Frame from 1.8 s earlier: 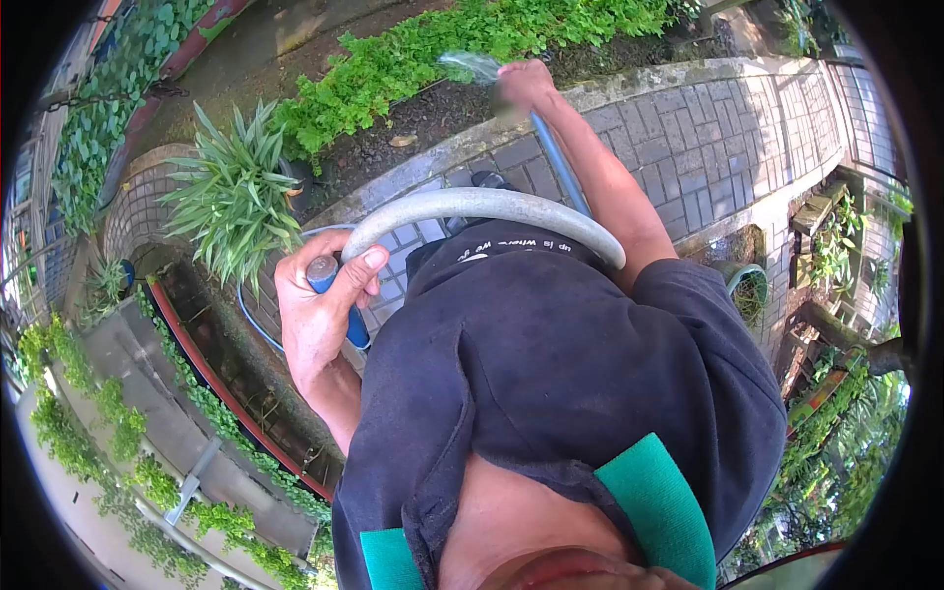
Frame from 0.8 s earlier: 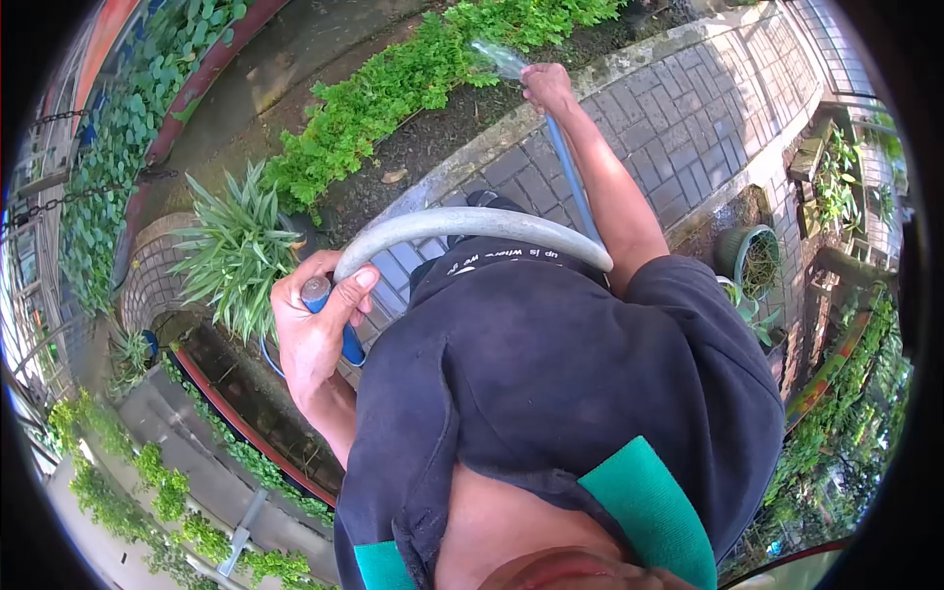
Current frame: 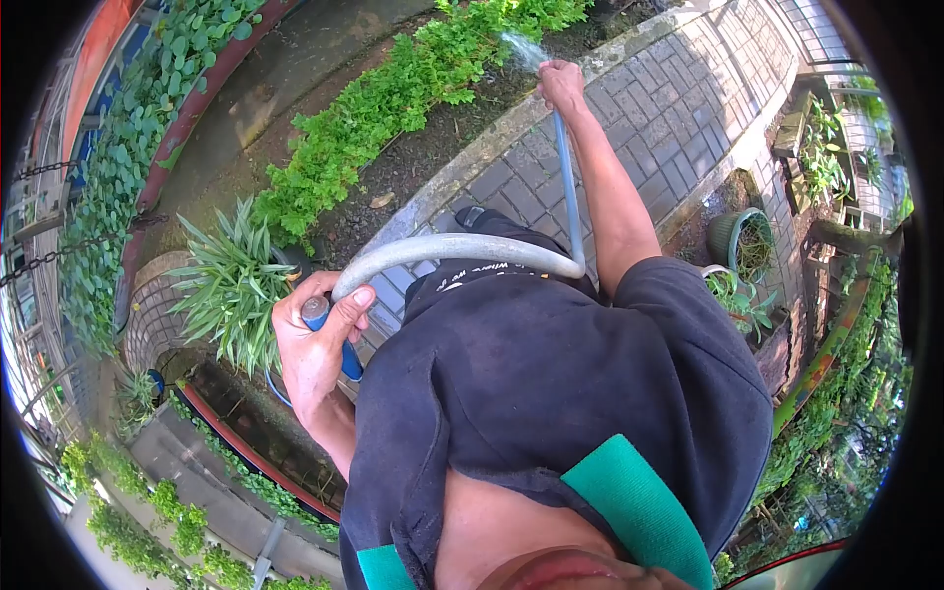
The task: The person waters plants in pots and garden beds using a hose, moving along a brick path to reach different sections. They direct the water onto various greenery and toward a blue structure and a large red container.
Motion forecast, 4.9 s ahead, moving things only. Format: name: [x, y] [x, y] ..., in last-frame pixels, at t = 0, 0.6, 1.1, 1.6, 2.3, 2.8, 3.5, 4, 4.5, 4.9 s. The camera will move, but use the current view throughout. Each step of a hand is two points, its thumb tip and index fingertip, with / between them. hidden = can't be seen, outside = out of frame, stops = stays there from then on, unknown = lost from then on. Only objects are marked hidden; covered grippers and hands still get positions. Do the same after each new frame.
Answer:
light blue garden hose: [499, 248] [506, 242] [516, 238] [513, 237] [542, 184] [363, 279] [276, 402] [265, 394] [260, 373] [273, 373]
blue-handled garden tool: [345, 355] [346, 359] [347, 362] [347, 371] [313, 410] [309, 482] [354, 538] [349, 538] [332, 541] [337, 543]
left hand: [369, 291]/[361, 286] [374, 289]/[363, 286] [372, 289]/[363, 287] [368, 298]/[359, 295] [313, 329]/[306, 325] [265, 434]/[265, 428] [311, 521]/[311, 513] [310, 522]/[311, 516] [289, 519]/[289, 513] [294, 524]/[297, 512]
right hand: [543, 67]/[541, 66] [577, 47]/[574, 44] [602, 39]/[597, 34] [577, 26]/[574, 26] outside [218, 7]/[214, 9] [73, 337]/[74, 334] [67, 351]/[68, 337] [69, 337]/[70, 330] [73, 336]/[76, 326]

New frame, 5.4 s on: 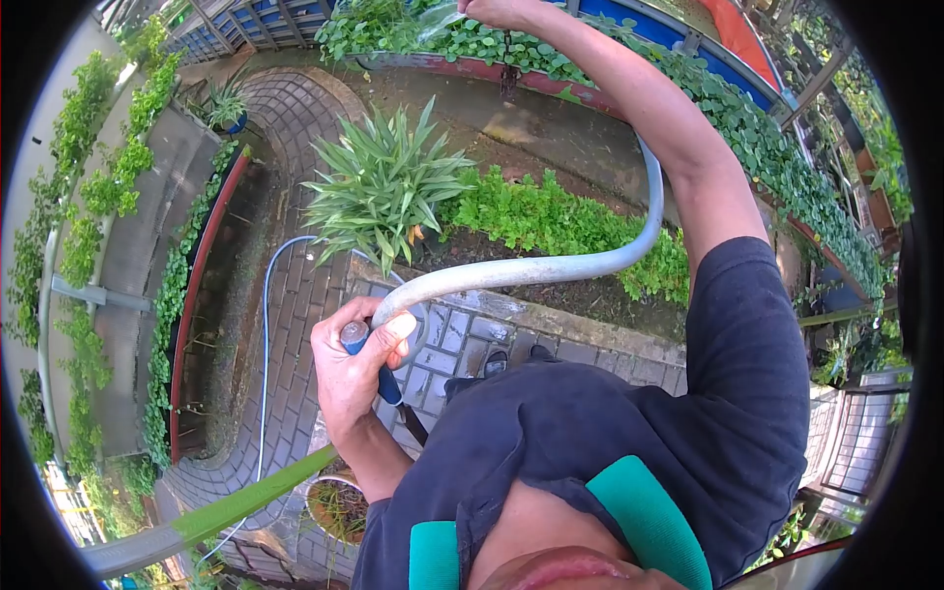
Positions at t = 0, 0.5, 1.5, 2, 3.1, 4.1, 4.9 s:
light blue garden hose: [583, 265] [580, 268] [662, 263] [741, 241] [729, 258] [731, 282] [725, 295]
blue-handled garden tool: [388, 386] [373, 346] [517, 316] [696, 278] [672, 234] [678, 205] [670, 208]
left hand: [406, 320]/[401, 315] [407, 285]/[402, 280] [550, 257]/[535, 253] [709, 234]/[696, 229] [696, 210]/[683, 201] [705, 199]/[697, 192] [700, 209]/[692, 203]
right hand: [469, 8]/[470, 11] [501, 18]/[495, 16] [595, 52]/[586, 47] [649, 67]/[637, 62] [669, 101]/[655, 94] [757, 163]/[749, 158] [773, 185]/[766, 178]

